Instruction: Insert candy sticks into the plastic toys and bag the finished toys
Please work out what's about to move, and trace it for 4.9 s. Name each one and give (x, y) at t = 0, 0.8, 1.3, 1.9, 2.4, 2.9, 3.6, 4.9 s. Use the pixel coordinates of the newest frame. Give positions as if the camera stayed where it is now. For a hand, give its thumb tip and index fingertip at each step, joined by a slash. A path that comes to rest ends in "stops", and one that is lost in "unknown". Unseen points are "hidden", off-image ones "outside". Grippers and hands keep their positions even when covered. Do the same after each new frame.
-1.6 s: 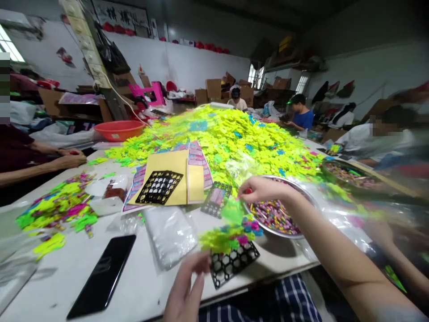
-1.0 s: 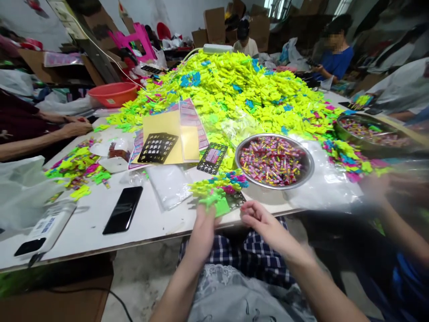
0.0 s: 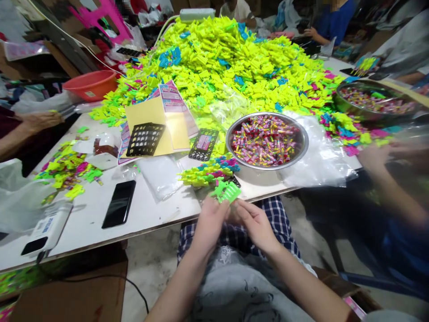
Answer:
green plastic toy: (227, 191) (232, 189) (227, 189) (209, 198) (214, 197) (222, 198) (211, 201) (191, 204)
left hand: (230, 199)/(227, 194) (235, 196)/(231, 190) (229, 195)/(227, 192) (208, 191)/(224, 190) (213, 189)/(227, 194) (223, 191)/(233, 195) (206, 204)/(222, 196) (187, 208)/(193, 202)
right hand: (237, 207)/(227, 205) (243, 204)/(236, 192) (250, 196)/(245, 190) (228, 207)/(222, 204) (222, 211)/(214, 208) (231, 216)/(220, 207) (225, 206)/(221, 216) (204, 213)/(199, 210)

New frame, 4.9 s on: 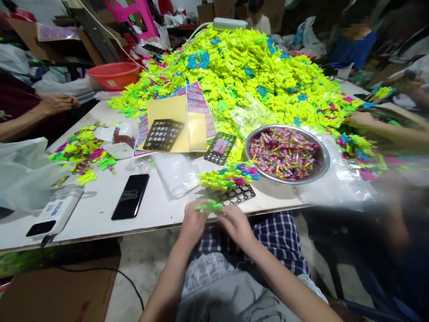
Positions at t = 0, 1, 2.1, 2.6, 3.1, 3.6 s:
green plastic toy: (210, 207) (218, 197) hidden hidden hidden hidden
left hand: (207, 210)/(211, 205) (215, 228)/(219, 222) (214, 205)/(214, 206) stops
right hand: (223, 217)/(217, 214) (216, 205)/(217, 210) (226, 199)/(225, 207) stops

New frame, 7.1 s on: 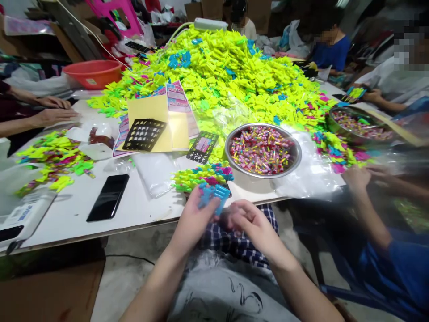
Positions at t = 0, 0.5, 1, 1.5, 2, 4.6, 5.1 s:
blue plastic toy: (214, 196) (205, 201) (206, 203) (211, 205) (215, 207) (209, 214) (205, 212)
left hand: (220, 197)/(214, 189) (209, 191)/(213, 183) (210, 195)/(217, 194) (219, 201)/(221, 201) (226, 204)/(227, 204) (211, 207)/(225, 201) (207, 207)/(220, 208)
right hand: (232, 216)/(231, 208) (216, 223)/(208, 214) (215, 216)/(211, 228) (219, 221)/(209, 221) (225, 224)/(216, 225) (221, 231)/(215, 203) (217, 228)/(212, 211)

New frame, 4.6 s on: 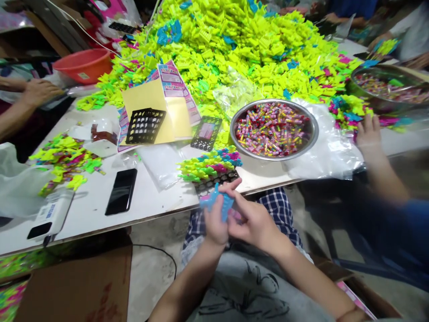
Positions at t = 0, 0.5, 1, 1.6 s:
blue plastic toy: (219, 203) (214, 201) (211, 199) (246, 173)
left hand: (220, 196)/(234, 189) (216, 196)/(229, 196) (223, 199)/(221, 191) (204, 211)/(202, 198)
right hand: (233, 219)/(224, 192) (229, 217)/(221, 200) (224, 216)/(219, 211) (242, 177)/(241, 177)

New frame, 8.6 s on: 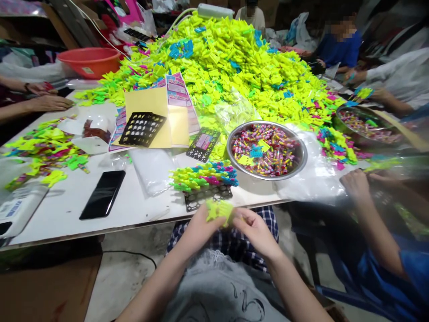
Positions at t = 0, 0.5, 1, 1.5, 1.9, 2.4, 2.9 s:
yellow plastic toy: (219, 211) (219, 220) (212, 213) (213, 214) (215, 213) (209, 211) (191, 221)
left hand: (226, 216)/(221, 207) (217, 202)/(221, 197) (210, 200)/(214, 186) (219, 204)/(221, 191) (220, 203)/(220, 190) (215, 204)/(216, 200) (202, 213)/(192, 206)
right hand: (233, 218)/(227, 215) (221, 230)/(213, 228) (222, 225)/(213, 221) (223, 229)/(213, 225) (225, 226)/(216, 225) (219, 223)/(210, 225) (208, 229)/(207, 227)

